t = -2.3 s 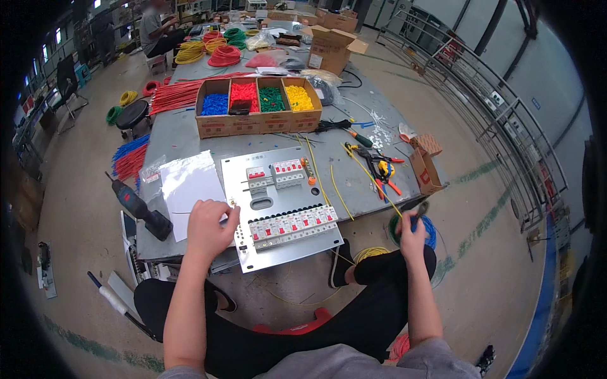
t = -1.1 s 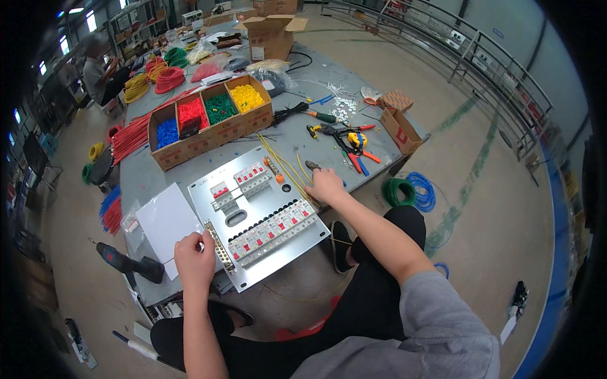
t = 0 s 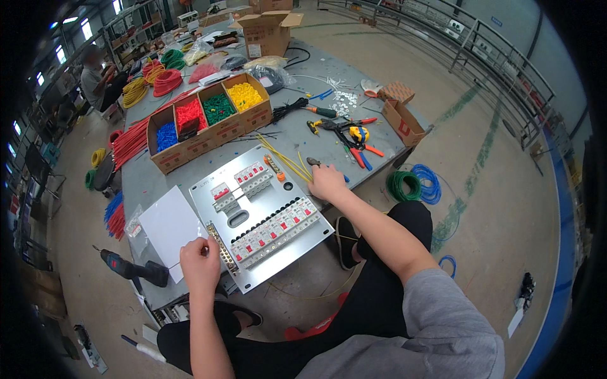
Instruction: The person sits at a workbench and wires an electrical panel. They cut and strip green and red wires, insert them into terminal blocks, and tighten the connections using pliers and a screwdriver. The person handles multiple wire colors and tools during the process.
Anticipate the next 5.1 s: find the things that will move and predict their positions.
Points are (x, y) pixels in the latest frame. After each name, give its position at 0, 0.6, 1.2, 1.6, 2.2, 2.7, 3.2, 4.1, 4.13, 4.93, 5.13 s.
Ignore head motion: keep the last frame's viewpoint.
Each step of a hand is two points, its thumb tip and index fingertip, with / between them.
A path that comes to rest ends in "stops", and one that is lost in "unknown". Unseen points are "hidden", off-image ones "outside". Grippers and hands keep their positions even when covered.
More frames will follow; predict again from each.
coil of yellow wire: (382, 230) (382, 230) (382, 230) (382, 230) (382, 230) (412, 237) (422, 237) (422, 237) (422, 237) (422, 237) hidden
short length of green wire: hidden hidden hidden hidden hidden hidden hidden (552, 194) (558, 195) (312, 164) (256, 219)
left hand: (212, 240)/(210, 252) (214, 238)/(209, 249) (274, 272)/(269, 279) (346, 336)/(351, 329) (333, 340)/(330, 341) (331, 340)/(329, 342) (333, 342)/(331, 345) (357, 322)/(360, 318) (358, 321)/(362, 317) (212, 225)/(224, 214) (224, 221)/(235, 209)
right hand: (309, 187)/(318, 172) (308, 174)/(313, 174) (400, 184)/(394, 188) (365, 262)/(366, 265) (362, 257)/(381, 241) (400, 253)/(407, 251) (396, 223)/(412, 216) (543, 184)/(538, 170) (547, 178)/(542, 165) (306, 148)/(305, 166) (269, 224)/(271, 236)

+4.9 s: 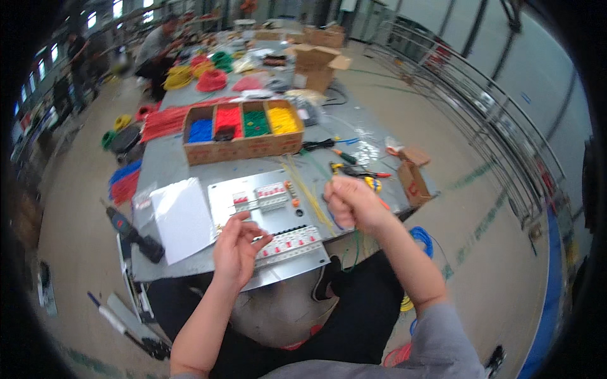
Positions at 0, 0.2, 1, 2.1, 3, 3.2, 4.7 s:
short length of green wire: (340, 197) (276, 229) (267, 253) (264, 252) (274, 227) (285, 251) (261, 209)
left hand: (239, 220)/(252, 215) (247, 221)/(260, 215) (240, 228)/(248, 228) (214, 224)/(233, 245) (246, 239)/(230, 225) (285, 267)/(293, 250) (250, 212)/(249, 215)
right hand: (340, 183)/(333, 197) (287, 236)/(284, 247) (272, 256)/(271, 265) (279, 260)/(277, 269) (298, 241)/(300, 255) (290, 263)/(289, 271) (357, 210)/(364, 232)

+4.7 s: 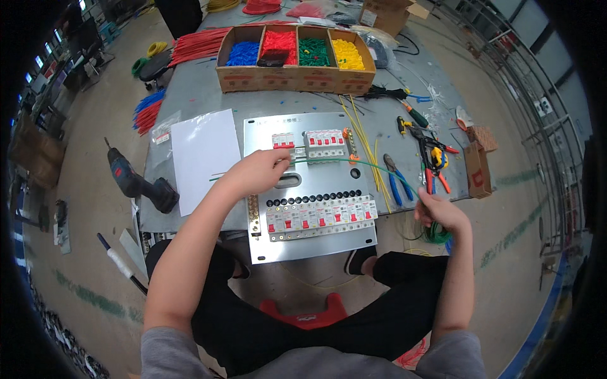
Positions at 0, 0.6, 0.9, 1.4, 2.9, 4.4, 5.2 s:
blue-handled cutting pliers: (396, 177) (396, 177) (396, 177) (396, 177) (396, 177) (396, 177) (386, 168)
short length of green wire: (303, 160) (308, 155) (295, 150) (294, 154) (288, 163) (247, 200) (276, 213)
left hand: (288, 163)/(286, 166) (291, 164)/(290, 168) (283, 163)/(281, 166) (283, 169)/(281, 174) (277, 179)/(274, 185) (320, 211)/(319, 204) (344, 223)/(338, 219)
right hand: (420, 188)/(420, 216) (395, 125)/(396, 122) (372, 102)/(374, 98) (344, 113)/(346, 109) (334, 129)/(330, 129) (340, 219)/(336, 210) (386, 184)/(399, 178)

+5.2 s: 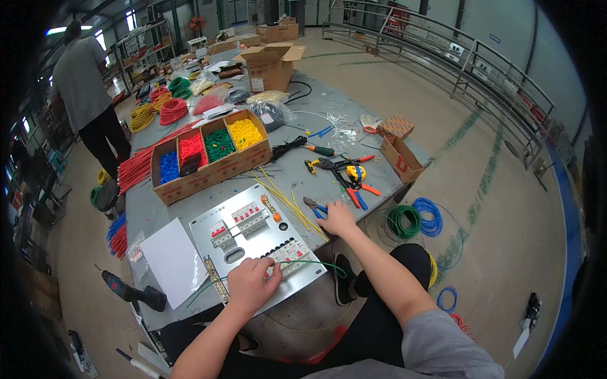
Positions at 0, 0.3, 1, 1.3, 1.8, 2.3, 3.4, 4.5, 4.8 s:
blue-handled cutting pliers: (317, 208) (344, 190) (309, 302) (307, 301) (307, 303) (321, 308) (397, 224) (332, 215) (332, 215)
short length of green wire: (226, 278) (224, 281) (245, 314) (245, 314) (247, 316) (252, 315) hidden (297, 188) (297, 188)
left hand: (278, 266)/(272, 266) (272, 261)/(266, 260) (297, 296)/(292, 295) (297, 298)/(295, 297) (298, 301)/(296, 301) (301, 312)/(298, 307) (232, 276)/(233, 267) (219, 256)/(210, 261) (218, 261)/(209, 269)
right hand: (321, 220)/(331, 209) (341, 191)/(339, 195) (299, 304)/(304, 285) (296, 306)/(304, 282) (296, 302)/(307, 289) (305, 309)/(308, 306) (390, 212)/(388, 221) (337, 198)/(343, 185) (426, 197)/(424, 197)

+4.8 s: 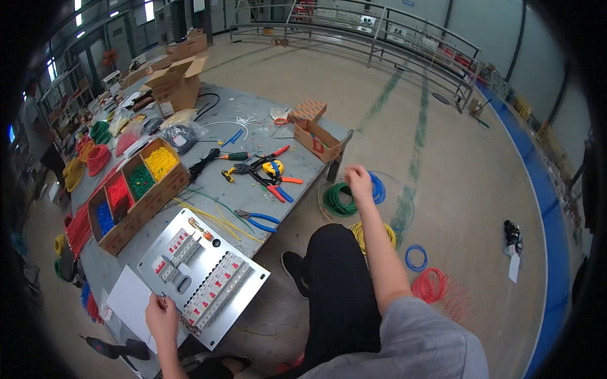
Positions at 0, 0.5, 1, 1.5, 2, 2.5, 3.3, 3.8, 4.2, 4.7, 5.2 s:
long green wire: hidden hidden hidden (428, 150) (232, 314) (216, 307) (202, 316) (199, 306) (198, 282) (214, 307) (204, 272)
left hand: (170, 296)/(166, 306) (203, 304)/(199, 310) (201, 302)/(198, 309) (200, 299)/(195, 300) (193, 309)/(205, 301) (201, 303)/(213, 292) (145, 298)/(153, 308) (143, 288)/(156, 299) (173, 292)/(155, 279) (206, 311)/(206, 307) (157, 289)/(160, 291)
right hand: (351, 169)/(349, 170) (348, 197)/(368, 192) (355, 184)/(351, 190) (465, 108)/(452, 111) (235, 319)/(233, 315) (221, 313)/(227, 309) (228, 319)/(237, 328) (218, 309)/(222, 319) (221, 294)/(226, 303) (222, 310)/(231, 319) (281, 232)/(292, 241)

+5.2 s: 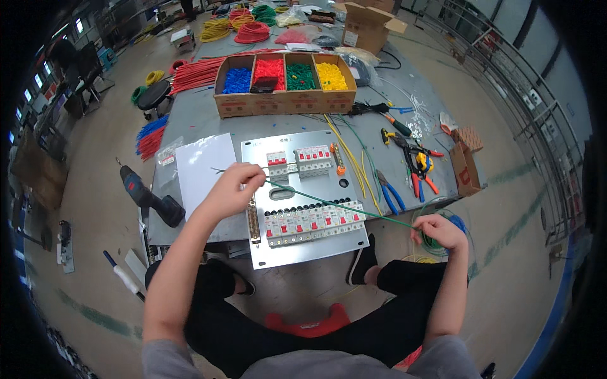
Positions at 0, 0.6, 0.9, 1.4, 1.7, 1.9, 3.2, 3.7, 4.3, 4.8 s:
long green wire: (327, 202) (312, 197) (307, 195) (294, 197) stops
left hand: (263, 181)/(261, 184) (275, 188)/(275, 185) (280, 193)/(279, 191) (276, 197)/(279, 194) (275, 198)/(278, 195) (275, 198)/(277, 194) (268, 194)/(275, 190) stops
right hand: (415, 222)/(412, 236) (354, 193)/(364, 197) (326, 196)/(332, 199) (307, 202)/(308, 207) (308, 205)/(309, 209) (315, 204)/(315, 210) (305, 200)/(313, 208) (304, 201)/(312, 209) (307, 200)/(313, 208) (310, 200)/(313, 207)

